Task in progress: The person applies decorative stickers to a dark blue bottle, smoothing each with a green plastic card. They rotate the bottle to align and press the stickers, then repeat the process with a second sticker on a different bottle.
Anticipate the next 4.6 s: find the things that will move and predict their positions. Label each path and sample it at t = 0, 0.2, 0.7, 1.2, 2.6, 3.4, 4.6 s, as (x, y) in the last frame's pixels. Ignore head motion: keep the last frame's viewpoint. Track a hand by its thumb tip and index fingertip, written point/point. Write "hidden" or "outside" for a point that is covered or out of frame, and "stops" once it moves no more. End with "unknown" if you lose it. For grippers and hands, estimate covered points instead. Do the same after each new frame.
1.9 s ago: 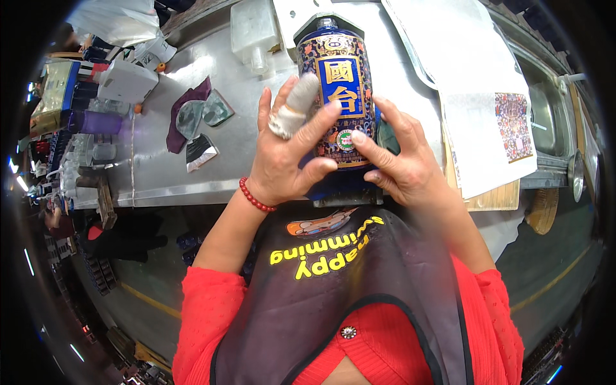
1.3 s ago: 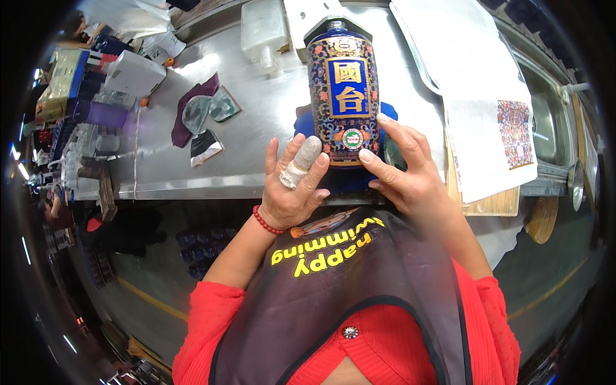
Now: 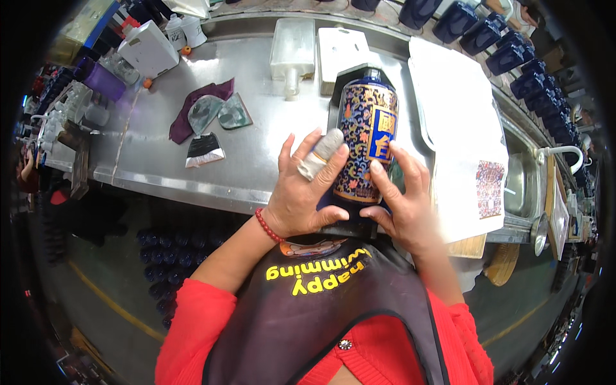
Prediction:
green plastic card: (396, 175) (396, 175) (396, 175) (396, 175) (359, 173) (411, 186) (409, 197)
left hand: (349, 215)/(342, 150) (354, 199)/(346, 129) (369, 163)/(347, 93) (357, 136)/(341, 85) (353, 210)/(336, 143) (351, 190)/(330, 126) (364, 213)/(343, 140)
right hand: (369, 209)/(370, 169) (368, 210)/(376, 163) (366, 209)/(378, 160) (365, 211)/(375, 161) (376, 169)/(369, 158) (397, 195)/(401, 177) (403, 193)/(410, 183)

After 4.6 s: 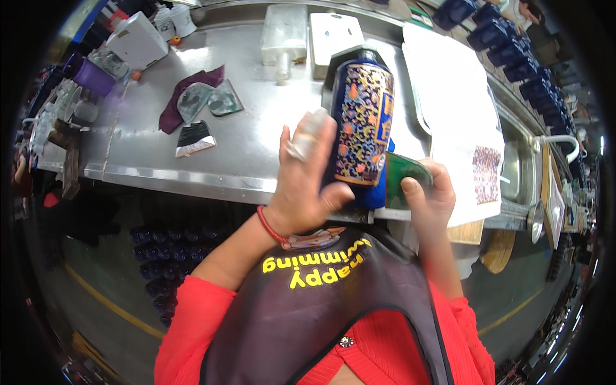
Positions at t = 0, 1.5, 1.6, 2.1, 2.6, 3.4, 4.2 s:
green plastic card: (406, 180) (395, 177) (394, 176) (392, 176) (397, 172) (407, 176) (402, 176)
left hand: (361, 197)/(337, 121) (378, 125)/(337, 64) (383, 137)/(353, 65) (365, 116)/(337, 68) (363, 219)/(353, 149) (335, 201)/(341, 167) (326, 200)/(331, 172)
right hand: (400, 176)/(408, 165) (391, 171)/(397, 163) (391, 170)/(396, 162) (390, 165)/(393, 161) (396, 161)/(396, 157) (404, 167)/(408, 159) (400, 168)/(404, 160)

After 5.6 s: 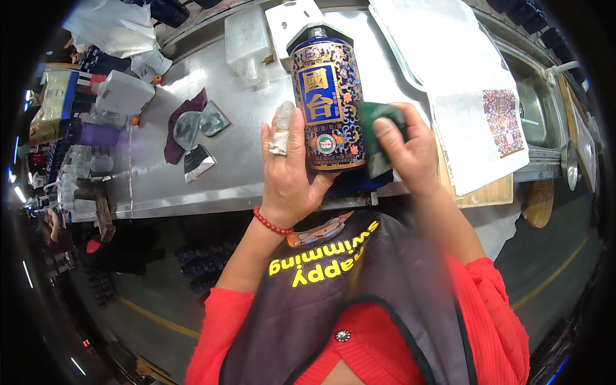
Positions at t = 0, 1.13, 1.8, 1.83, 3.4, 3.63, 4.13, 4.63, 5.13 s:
dark blue bottle: (328, 101) (330, 107) (321, 105) (322, 104) (312, 106) stops
left hand: (346, 170)/(298, 106) (374, 174)/(337, 70) (346, 172)/(336, 107) (349, 174)/(329, 106) (334, 171)/(287, 114) (334, 174)/(284, 115) (335, 175)/(284, 114) (333, 175)/(283, 115) (336, 170)/(289, 113)
right hand: (375, 120)/(381, 109) (374, 130)/(380, 125) (499, 103)/(495, 89) (506, 101)/(505, 92) (499, 94)/(496, 94) (500, 97)/(498, 94) (505, 98)/(503, 97) (508, 95)/(511, 95) (520, 99)/(524, 97)

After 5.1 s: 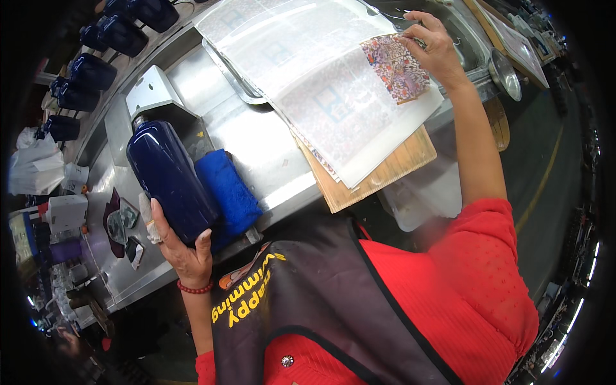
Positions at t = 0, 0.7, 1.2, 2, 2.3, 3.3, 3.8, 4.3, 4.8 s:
dark blue bottle: (171, 178) (178, 175) (190, 170) (190, 178) (190, 178) (190, 178) (189, 166) (190, 167) (195, 167)
ornate floral sticker with gold characters: (396, 68) (281, 26) (283, 34) (63, 181) (100, 296) (162, 182) (156, 188) stops
left hand: (208, 228)/(152, 201) (221, 222)/(157, 196) (228, 223)/(164, 196) (118, 141)/(122, 92) (106, 242)/(115, 228) (137, 156)/(144, 155) (188, 224)/(156, 172) (181, 221)/(145, 168) (180, 195)/(143, 153)
right hand: (402, 38)/(406, 32) outside (293, 12)/(301, 8) (137, 51)/(146, 32) (133, 202)/(137, 167) (180, 117)/(191, 116) (215, 205)/(180, 174) (206, 199)/(181, 148) (189, 181)/(169, 127)

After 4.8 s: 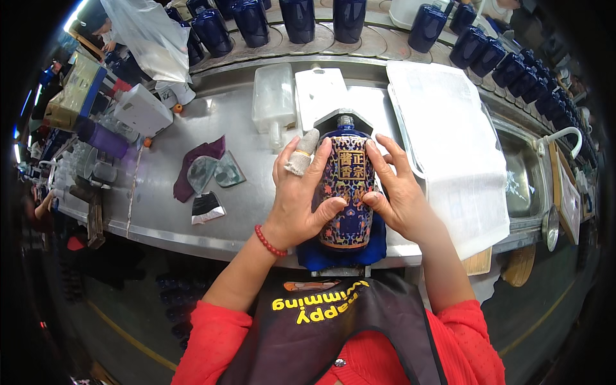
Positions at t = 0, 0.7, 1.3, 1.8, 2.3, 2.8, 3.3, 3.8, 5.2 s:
green plastic card: hidden hidden hidden hidden (387, 157) (387, 157) (387, 157) hidden (411, 148)
ornate floral sticker with gold characters: (346, 190) (357, 187) (360, 189) (357, 191) (355, 190) (356, 189) (356, 189) (356, 191) (360, 193)
left hand: (347, 206)/(326, 144) (348, 240)/(339, 206) (355, 249)/(317, 186) (355, 238)/(313, 178) (352, 239)/(317, 181) (355, 240)/(324, 180) (356, 242)/(323, 182) (323, 157)/(318, 139) (332, 150)/(327, 133)
right hand: (359, 200)/(367, 146) (379, 204)/(386, 151) (368, 190)/(364, 145) (363, 188)/(356, 143) (359, 192)/(350, 145) (355, 192)/(352, 143) (358, 193)/(351, 138) (371, 189)/(369, 126) (409, 157)/(394, 113)

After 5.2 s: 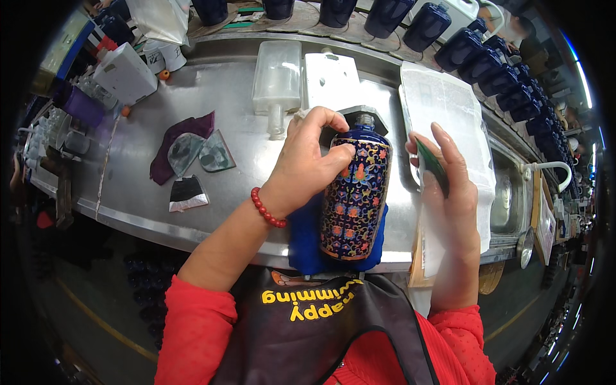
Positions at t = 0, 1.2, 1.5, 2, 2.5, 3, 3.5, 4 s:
left hand: (345, 149)/(340, 129) (346, 176)/(340, 136) (350, 193)/(344, 141) (352, 196)/(344, 139) (354, 197)/(347, 138) (356, 195)/(351, 145) stops
right hand: (425, 172)/(425, 128) (411, 181)/(400, 146) (369, 190)/(373, 146) (368, 195)/(373, 150) (364, 199)/(371, 152) stops

